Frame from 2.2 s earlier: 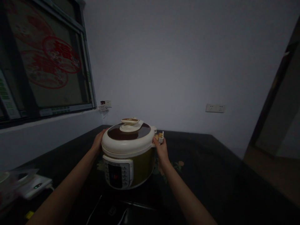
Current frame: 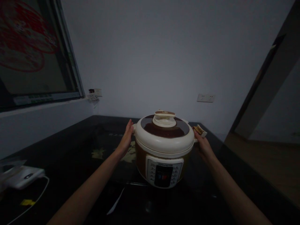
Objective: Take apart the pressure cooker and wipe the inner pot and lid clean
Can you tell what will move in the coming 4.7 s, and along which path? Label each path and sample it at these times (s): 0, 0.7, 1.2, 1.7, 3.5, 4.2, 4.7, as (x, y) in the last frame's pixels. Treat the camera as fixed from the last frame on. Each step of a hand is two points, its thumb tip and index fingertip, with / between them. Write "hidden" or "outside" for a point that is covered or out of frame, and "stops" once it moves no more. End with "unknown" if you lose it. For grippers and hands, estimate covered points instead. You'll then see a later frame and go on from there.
black cloth with light edging: (108, 199) (108, 199) (107, 196) (116, 211) (170, 205) stops
left hand: (132, 126)/(131, 120) (133, 125)/(132, 118) (108, 184)/(110, 178) (117, 204)/(121, 199) (148, 174)/(158, 172) (135, 121)/(138, 119) (140, 123)/(141, 119)
right hand: (193, 131)/(191, 128) (200, 132)/(196, 129) (152, 217)/(145, 216) (124, 210)/(124, 201) (192, 202)/(196, 202) (157, 118)/(156, 111) (154, 117)/(158, 114)

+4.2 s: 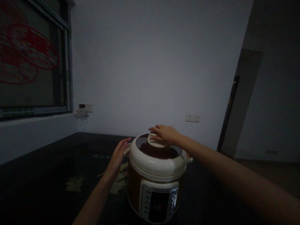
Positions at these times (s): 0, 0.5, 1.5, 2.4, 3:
left hand: (127, 141)/(130, 139) (133, 144)/(134, 139) stops

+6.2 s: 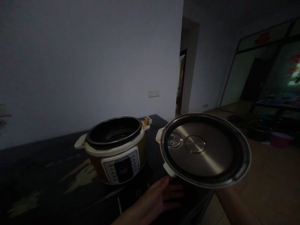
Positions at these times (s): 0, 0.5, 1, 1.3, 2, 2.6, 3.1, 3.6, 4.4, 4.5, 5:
round pressure cooker lid: hidden (194, 158) (186, 161) (184, 162) (183, 158) (182, 157) (183, 157) (179, 159) stops
left hand: (168, 180)/(176, 179) (178, 177)/(176, 172) (166, 176)/(167, 174) (164, 175)/(166, 173) (163, 171)/(166, 170) (165, 170)/(165, 171) (158, 177)/(157, 170) (158, 174)/(156, 163) (90, 137)/(95, 131) (88, 133)/(93, 127) (97, 129)/(95, 126)

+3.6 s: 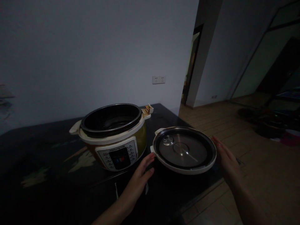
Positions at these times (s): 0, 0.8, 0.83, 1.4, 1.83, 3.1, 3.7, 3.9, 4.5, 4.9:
dark metal inner pot: (112, 119) (112, 119) (112, 119) (115, 119) (116, 119) (77, 73) outside outside outside outside
left hand: (155, 167)/(154, 154) (74, 125)/(83, 117) (73, 120)/(81, 113) (94, 115)/(91, 112) (94, 117)/(93, 113) outside outside outside outside outside/(7, 175)
right hand: (216, 143)/(212, 138) (198, 147)/(190, 135) (191, 147)/(182, 136) (132, 111)/(135, 108) (132, 112)/(135, 108) unknown

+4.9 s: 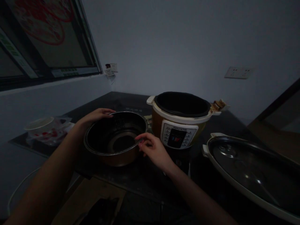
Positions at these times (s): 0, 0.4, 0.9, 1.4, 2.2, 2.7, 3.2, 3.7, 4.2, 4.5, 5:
dark metal inner pot: (117, 137) (121, 140) (122, 140) (122, 140) (122, 140) (122, 140) (122, 140) (122, 140) (125, 152) (133, 149) (135, 149)
black cloth with light edging: (181, 167) (181, 167) (181, 167) (180, 170) (181, 168) (186, 173) (86, 131) (93, 132) (81, 161) (93, 155) (95, 156)
left hand: (114, 117)/(117, 113) (118, 120)/(119, 116) (117, 115)/(117, 111) (170, 177)/(179, 175) (174, 169)/(184, 169) (180, 176)/(193, 173) (91, 135)/(91, 127) (96, 136)/(96, 127) (89, 167)/(80, 151) (99, 165)/(94, 149) (104, 163)/(96, 148)
right hand: (137, 146)/(135, 141) (141, 147)/(139, 140) (145, 150)/(143, 141) (188, 174)/(184, 173) (201, 183)/(196, 182) (202, 185)/(197, 183) (172, 159)/(171, 151) (140, 141)/(144, 129) (149, 161)/(160, 144) (153, 164)/(167, 148) (159, 159)/(169, 147)

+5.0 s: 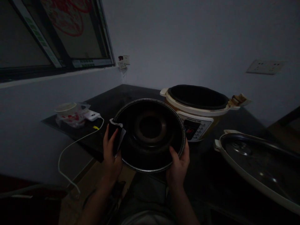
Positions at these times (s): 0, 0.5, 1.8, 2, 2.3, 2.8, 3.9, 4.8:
dark metal inner pot: (150, 135) (148, 134) (147, 143) (145, 143) (146, 141) (145, 137) (148, 141) (145, 142)
black cloth with light edging: (116, 136) (154, 167) (134, 142) (127, 127) (128, 134) (163, 156) (125, 138) (125, 140)
left hand: (122, 143)/(117, 129) (152, 179)/(158, 160) (136, 153)/(141, 142) (128, 136)/(135, 129) (131, 143)/(135, 133) (164, 168)/(170, 150) (121, 147)/(132, 140) (128, 155)/(130, 145)
right hand: (172, 145)/(182, 136) (169, 150)/(180, 137) (172, 150)/(178, 138) (171, 149)/(177, 137) (171, 147)/(177, 136) (171, 146)/(178, 134) (170, 144)/(179, 131) (169, 145)/(177, 131)

